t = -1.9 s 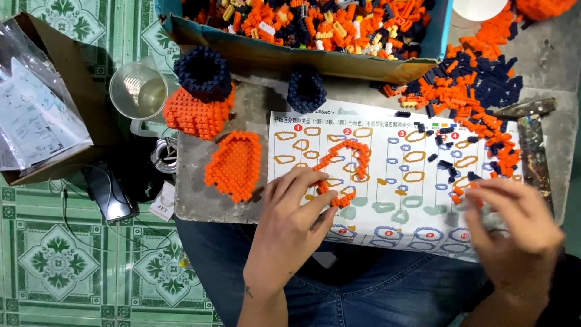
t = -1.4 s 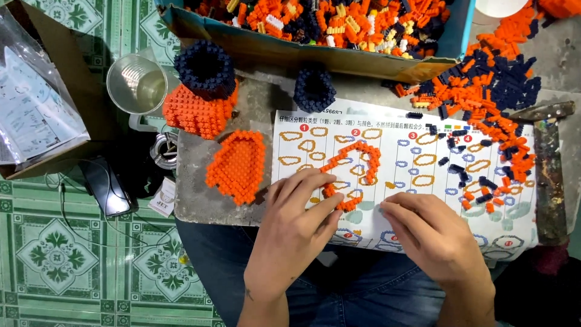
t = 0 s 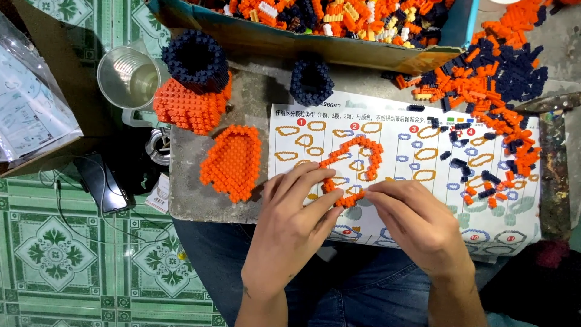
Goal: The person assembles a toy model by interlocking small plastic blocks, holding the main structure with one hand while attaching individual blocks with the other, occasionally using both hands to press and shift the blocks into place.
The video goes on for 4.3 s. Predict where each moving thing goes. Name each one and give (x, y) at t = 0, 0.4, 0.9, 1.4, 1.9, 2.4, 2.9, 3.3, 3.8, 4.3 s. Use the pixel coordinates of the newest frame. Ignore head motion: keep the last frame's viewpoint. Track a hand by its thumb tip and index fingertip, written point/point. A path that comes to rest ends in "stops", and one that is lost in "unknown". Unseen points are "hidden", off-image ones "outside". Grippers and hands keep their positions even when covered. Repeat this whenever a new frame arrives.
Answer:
left hand: (337, 213)/(339, 194) (337, 211)/(339, 193) (337, 211)/(339, 193) (338, 213)/(339, 195) (342, 212)/(340, 197) (341, 213)/(341, 197) (342, 211)/(341, 197) (341, 213)/(341, 198) (343, 213)/(341, 196) (362, 205)/(357, 184)
right hand: (374, 206)/(369, 195) (370, 204)/(365, 192) (367, 207)/(364, 195) (389, 205)/(381, 193) (365, 211)/(360, 189) (367, 206)/(363, 189) (369, 206)/(365, 191) (378, 202)/(375, 192) (514, 190)/(516, 172) (471, 196)/(474, 181)

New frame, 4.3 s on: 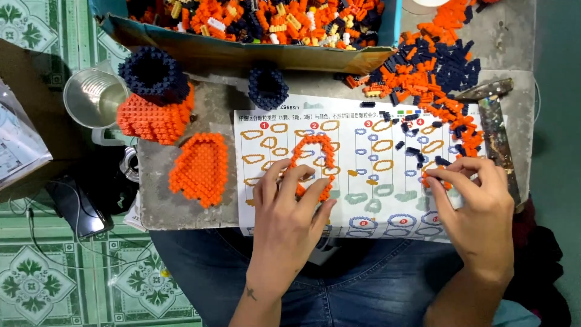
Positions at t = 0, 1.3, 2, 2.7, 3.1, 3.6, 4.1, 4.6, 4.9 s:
orange block ring: (310, 167) (319, 167) (317, 167) (319, 166) stops
small orange block: (426, 180) hidden (326, 186) (327, 186) (329, 185) (331, 186) (334, 187) (327, 186) (326, 187)
left hand: (330, 202)/(324, 183) (321, 198)/(318, 188) (318, 198)/(316, 185) (318, 198)/(316, 186) (319, 198)/(317, 185) (319, 199)/(317, 184) (317, 199)/(313, 187) stops
right hand: (432, 185)/(432, 170) (344, 196)/(341, 185) (336, 197)/(329, 182) (340, 199)/(332, 184) (343, 200)/(337, 186) (341, 192)/(334, 181) (342, 195)/(337, 182) (338, 191)/(331, 183) (336, 191)/(332, 181)

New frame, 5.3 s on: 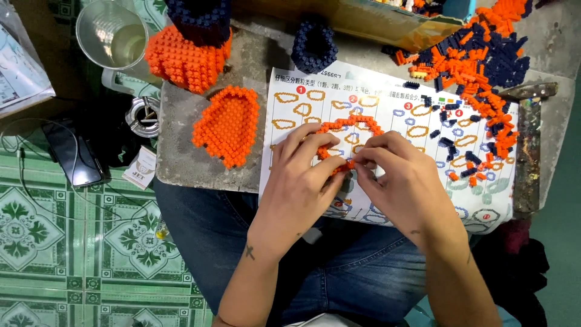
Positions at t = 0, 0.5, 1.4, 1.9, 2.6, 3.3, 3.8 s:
orange block ring: (349, 144) (346, 141) (343, 142) (346, 182) (341, 184) (349, 176) (345, 173)
left hand: (340, 175)/(340, 160) (339, 173)/(340, 158) (349, 173)/(338, 159) (345, 201)/(339, 195) (349, 209)/(346, 202) (352, 200)/(349, 191) (352, 200)/(350, 194)
right hand: (360, 171)/(357, 157) (360, 167)/(357, 155) (354, 163)/(359, 150) (358, 193)/(360, 181) (360, 183)/(360, 168) (365, 167)/(362, 155) (360, 162)/(361, 150)

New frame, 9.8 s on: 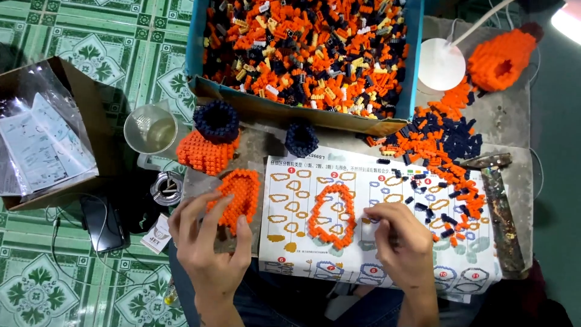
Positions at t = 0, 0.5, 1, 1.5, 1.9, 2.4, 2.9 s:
orange block ring: (332, 216) (332, 216) (333, 219) (331, 222) (325, 226) stops
left hand: (240, 221)/(231, 202) (264, 226)/(261, 213) (327, 261)/(333, 253) (304, 318)/(278, 316) (325, 293)/(326, 291) (328, 268)/(325, 264) (334, 292)/(323, 285)
right hand: (377, 226)/(367, 212) (353, 230)/(362, 214) (350, 236)/(358, 221) (351, 239)/(356, 223) (353, 243)/(353, 229) stops

